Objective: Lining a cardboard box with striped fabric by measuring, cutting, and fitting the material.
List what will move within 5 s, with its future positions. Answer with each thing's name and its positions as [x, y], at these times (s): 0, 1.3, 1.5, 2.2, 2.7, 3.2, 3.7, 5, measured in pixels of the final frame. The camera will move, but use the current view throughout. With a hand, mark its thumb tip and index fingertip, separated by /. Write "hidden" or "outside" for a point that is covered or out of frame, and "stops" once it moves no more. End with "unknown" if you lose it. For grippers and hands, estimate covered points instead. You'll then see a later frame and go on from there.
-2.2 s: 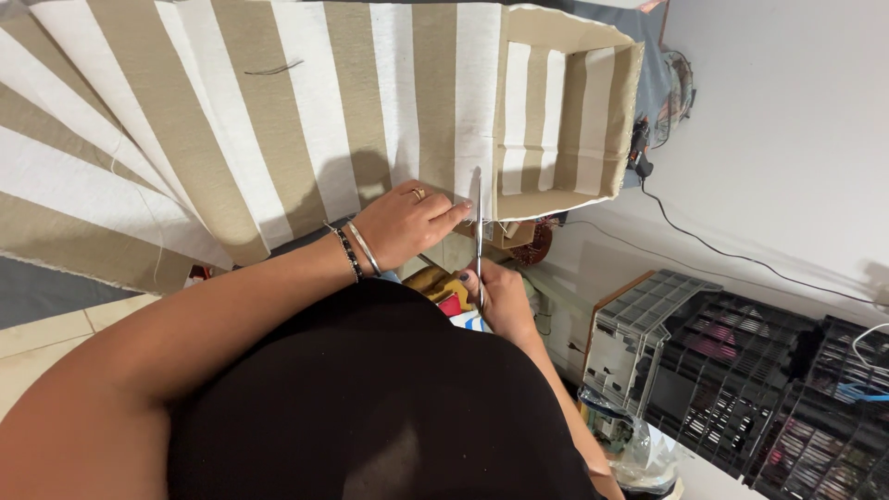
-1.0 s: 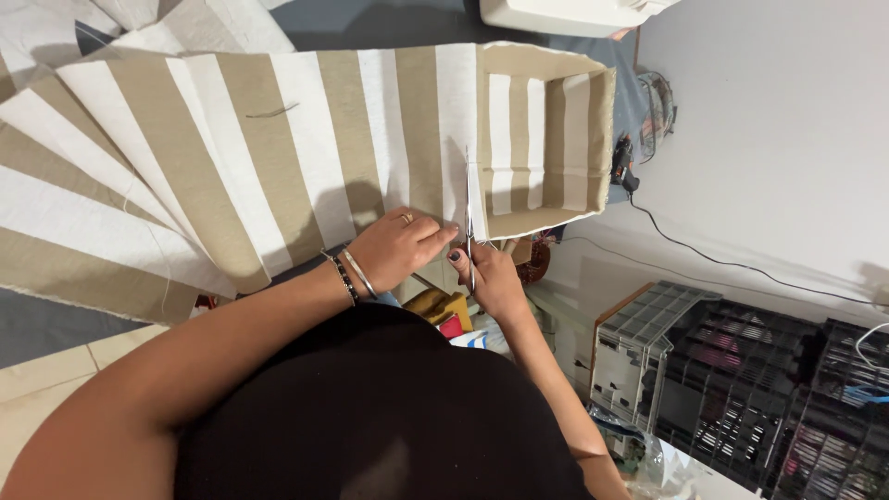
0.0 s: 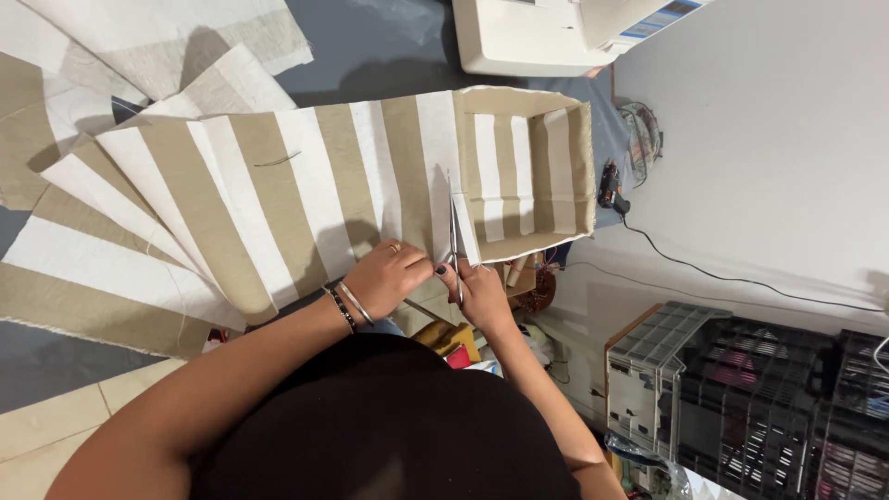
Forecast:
metal scissors: [454, 243] [477, 248] [471, 241] [455, 221] [457, 213] [460, 203] [455, 196] [445, 149]
long striped fabric length: [250, 215] [296, 186] [290, 182] [276, 192] [279, 199] [278, 204] [261, 190] [227, 144]
left hand: [426, 266]/[427, 268] [422, 142]/[401, 126] [421, 142]/[407, 134] [417, 149]/[404, 145] [420, 144]/[405, 143] [422, 147]/[405, 145] [424, 149]/[409, 149] [424, 121]/[425, 125]
right hand: [438, 266]/[453, 292] [478, 284]/[487, 310] [464, 267]/[471, 302] [441, 246]/[450, 278] [448, 241]/[455, 275] [450, 228]/[460, 265] [446, 225]/[462, 257] [433, 171]/[453, 216]

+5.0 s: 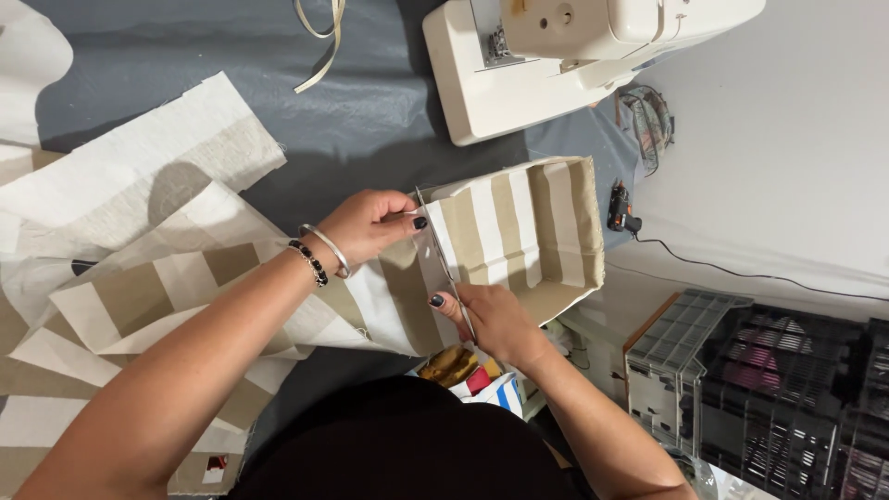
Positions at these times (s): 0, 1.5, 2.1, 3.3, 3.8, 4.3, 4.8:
metal scissors: [444, 264] [296, 158] stops
cardboard box: [520, 239] [527, 261] [474, 242] [487, 241] [510, 248] stops
striped fabric lining piece: [511, 229] [510, 247] [453, 233] [449, 228] [448, 233] stops
long striped fabric length: [222, 299] [335, 366] stops
left hand: [419, 224]/[421, 224] [457, 276]/[487, 263] [487, 308]/[455, 273] [535, 261]/[531, 202] [548, 264]/[537, 203] [537, 264]/[534, 206] [435, 274]/[440, 216]
right hand: [435, 294]/[460, 328] [517, 325]/[515, 301] [514, 244]/[512, 198] [594, 195]/[594, 197] [591, 207]/[593, 198] [587, 212]/[599, 195] [492, 264]/[475, 221]

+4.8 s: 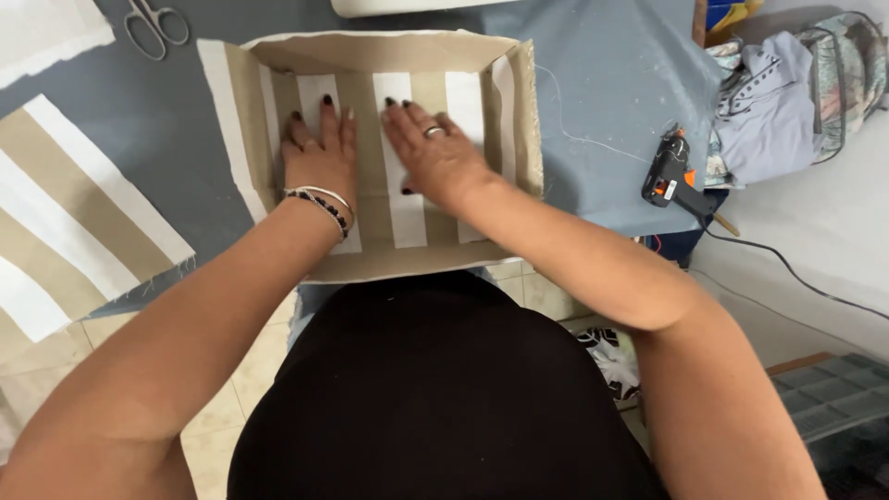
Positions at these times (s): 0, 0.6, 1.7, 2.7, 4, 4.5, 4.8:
cardboard box: [389, 156] [389, 156] [389, 156] [389, 156] [389, 156] [389, 156] [369, 171]
striped fabric lining piece: [382, 156] [381, 159] [394, 148] [380, 156] [392, 172] [109, 174] outside
left hand: [331, 187]/[346, 117] [365, 239]/[348, 115] [350, 197]/[362, 117] [330, 158]/[330, 95] [217, 167]/[197, 189] unknown
right hand: [408, 193]/[387, 129] [444, 215]/[409, 103] [374, 245]/[366, 248] [390, 172]/[381, 105] [609, 163]/[612, 155] unknown

